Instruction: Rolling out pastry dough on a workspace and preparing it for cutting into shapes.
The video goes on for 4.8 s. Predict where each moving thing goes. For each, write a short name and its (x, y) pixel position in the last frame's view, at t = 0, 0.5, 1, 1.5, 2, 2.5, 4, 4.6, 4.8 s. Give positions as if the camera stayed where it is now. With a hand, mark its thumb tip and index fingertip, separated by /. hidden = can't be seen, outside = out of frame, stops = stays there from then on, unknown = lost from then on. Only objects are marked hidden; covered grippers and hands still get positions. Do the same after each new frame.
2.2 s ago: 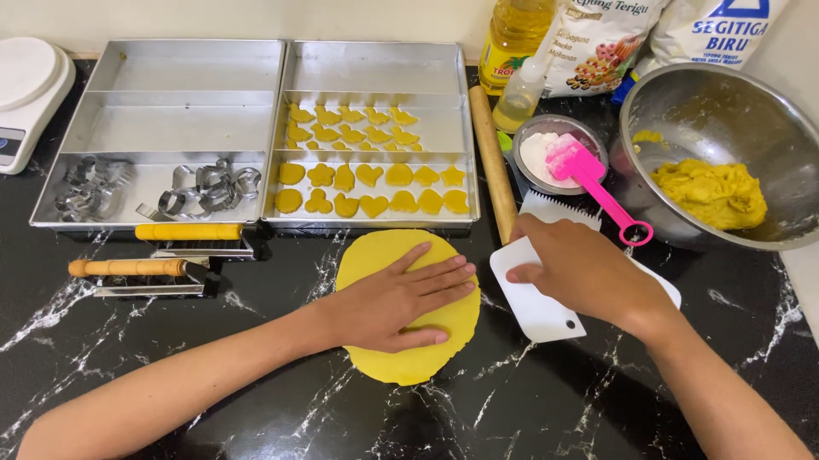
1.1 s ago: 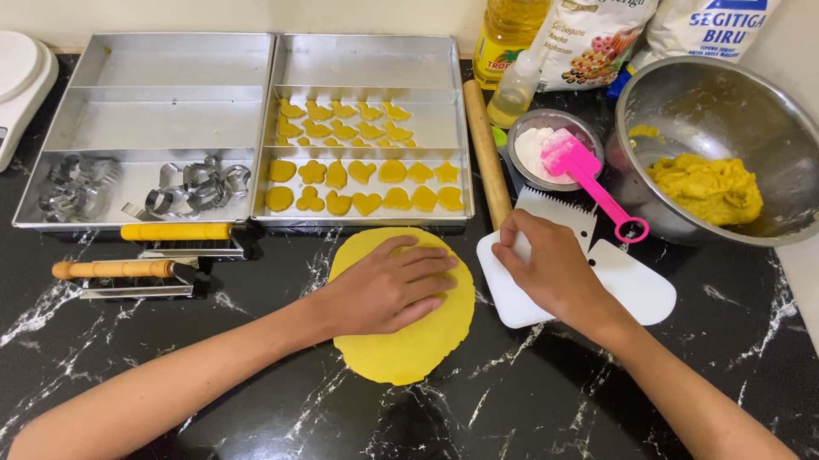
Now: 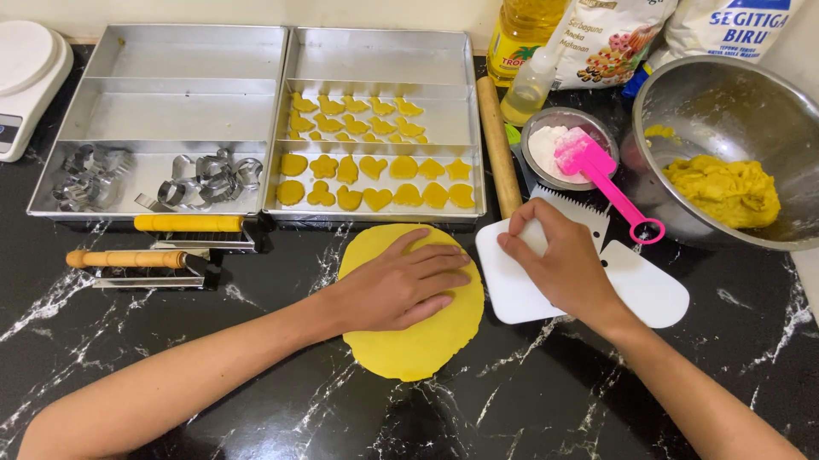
round yellow dough sheet: (411, 302) (411, 302) (411, 302) (401, 305) (401, 306) (395, 308) (376, 308) (375, 309) (361, 308)
white rectangular dough scraper: (522, 271) (510, 282) (519, 277) (489, 290) (487, 288) (489, 283) (437, 294) (431, 293) (421, 293)
left hand: (444, 307)/(461, 284) (447, 306)/(475, 272) (448, 309)/(472, 284) (431, 297)/(471, 280) (431, 293)/(460, 282) (418, 287)/(443, 280) (349, 299)/(394, 287) (358, 315)/(400, 292) (334, 306)/(377, 291)
right hand: (502, 240)/(517, 236) (491, 253)/(497, 246) (506, 250)/(509, 238) (482, 265)/(488, 255) (475, 276)/(474, 252) (478, 271)/(476, 246) (429, 284)/(431, 260) (418, 283)/(421, 258) (413, 284)/(416, 262)

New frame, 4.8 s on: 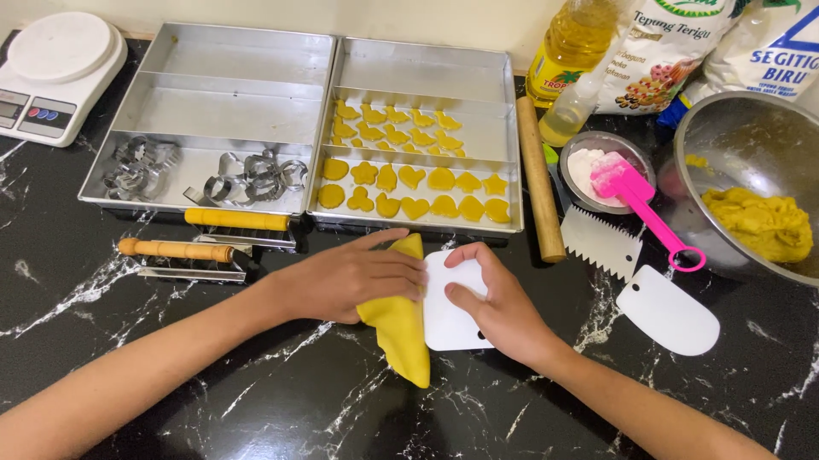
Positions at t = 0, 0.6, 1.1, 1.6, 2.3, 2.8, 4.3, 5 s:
round yellow dough sheet: (398, 310) (389, 313) (315, 306) (420, 290) (438, 275) (427, 271) (459, 324) (442, 301)
white rectangular dough scraper: (459, 299) (448, 296) (442, 286) (566, 327) (589, 314) stops
left hand: (371, 307)/(416, 294) (351, 320)/(400, 305) (312, 290)/(332, 276) (415, 279)/(427, 276) (441, 236)/(455, 232) (445, 233)/(449, 217) (427, 266)/(434, 279) (420, 274)/(426, 271)
right hand: (449, 290)/(453, 269) (439, 285)/(442, 260) (435, 283)/(432, 258) (552, 334)/(545, 320) (434, 303)/(468, 244) (440, 265)/(464, 219) (501, 277)/(483, 275) (477, 290)/(466, 278)

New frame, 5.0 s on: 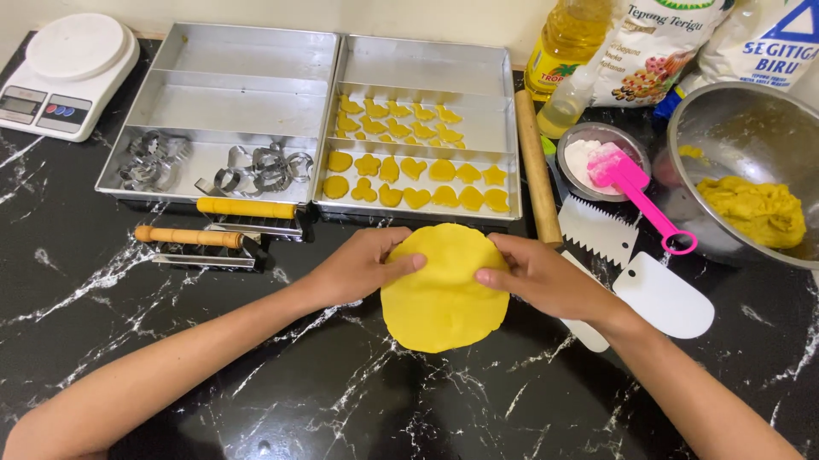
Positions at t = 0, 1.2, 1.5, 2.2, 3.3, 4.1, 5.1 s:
round yellow dough sheet: (444, 289) (440, 306) (441, 306) (441, 308) (444, 296) (449, 300) (441, 300)
left hand: (422, 262)/(428, 260) (423, 254)/(416, 262) (419, 255)/(414, 247) (419, 254)/(414, 247) (417, 235)/(411, 227) (450, 299)/(454, 255) (479, 326)/(495, 262)
right hand: (478, 276)/(467, 267) (464, 269)/(462, 265) (471, 264)/(477, 249) (465, 269)/(485, 266) (480, 241)/(487, 243) (493, 243)/(504, 238) (533, 269)/(529, 257)

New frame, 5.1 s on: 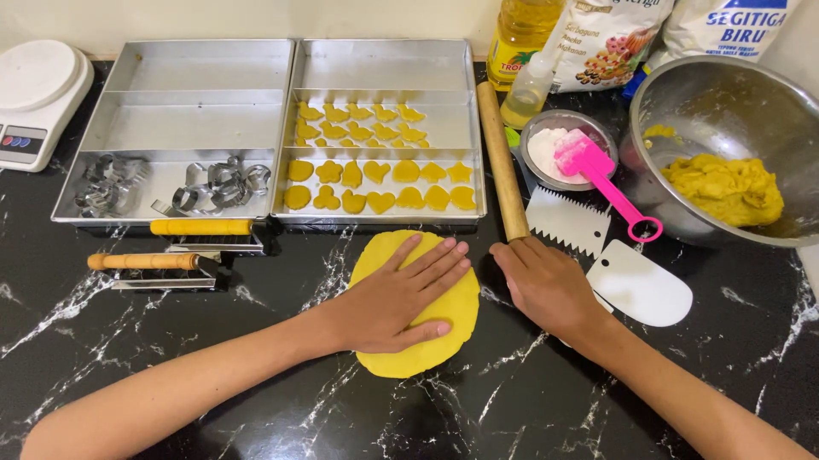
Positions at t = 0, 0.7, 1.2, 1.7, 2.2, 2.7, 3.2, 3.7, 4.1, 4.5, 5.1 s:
left hand: (448, 329)/(463, 261) (380, 318)/(383, 248) (348, 289)/(352, 238) (321, 278)/(322, 234) (322, 283)/(323, 236) (377, 282)/(375, 242) (450, 322)/(459, 270) (458, 336)/(484, 283) (460, 336)/(481, 288) (459, 340)/(485, 293) (447, 372)/(489, 303)
right hand: (503, 266)/(498, 254) (405, 302)/(412, 241) (378, 311)/(381, 247) (344, 341)/(350, 264) (345, 357)/(346, 273) (415, 313)/(414, 251) (512, 276)/(482, 253) (524, 269)/(511, 269) stops

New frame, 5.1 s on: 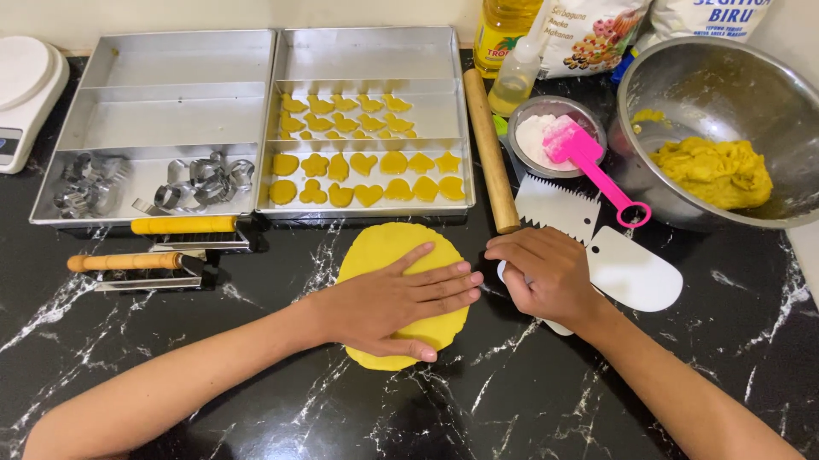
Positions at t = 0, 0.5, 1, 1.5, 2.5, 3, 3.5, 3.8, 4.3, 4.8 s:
left hand: (434, 364)/(476, 293) (444, 360)/(480, 296) (458, 366)/(479, 292) (458, 361)/(480, 292) (395, 299)/(397, 233) (386, 303)/(388, 234) (358, 277)/(366, 232) (349, 258)/(359, 229) (338, 250)/(344, 227) (334, 248)/(341, 227)
right hand: (512, 256)/(496, 254) (515, 249)/(500, 248) (513, 250)/(498, 248) (514, 249)/(498, 246) (426, 312)/(422, 253) (400, 290)/(404, 230) (383, 301)/(382, 239) (376, 318)/(372, 244) (357, 331)/(356, 245) (357, 337)/(345, 257)

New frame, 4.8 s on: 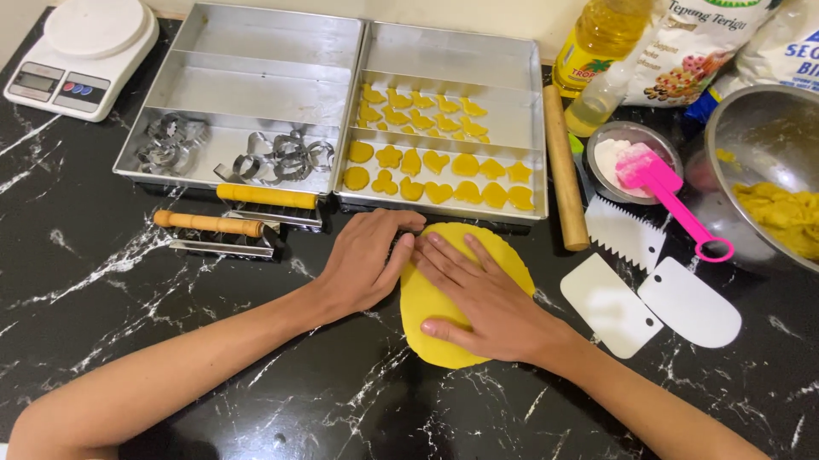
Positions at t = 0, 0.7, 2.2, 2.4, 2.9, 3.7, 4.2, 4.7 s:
left hand: (409, 239)/(416, 220) (401, 228)/(410, 209) (501, 309)/(516, 256) (500, 310)/(517, 257) (510, 329)/(527, 264) (493, 325)/(501, 250) (443, 291)/(455, 247) (266, 244)/(258, 216)
right hand: (421, 329)/(416, 250) (418, 340)/(402, 275) (552, 267)/(538, 245) (557, 260)/(544, 240) (560, 257)/(547, 240) (549, 258)/(541, 244) (497, 274)/(495, 261) (377, 265)/(374, 255)

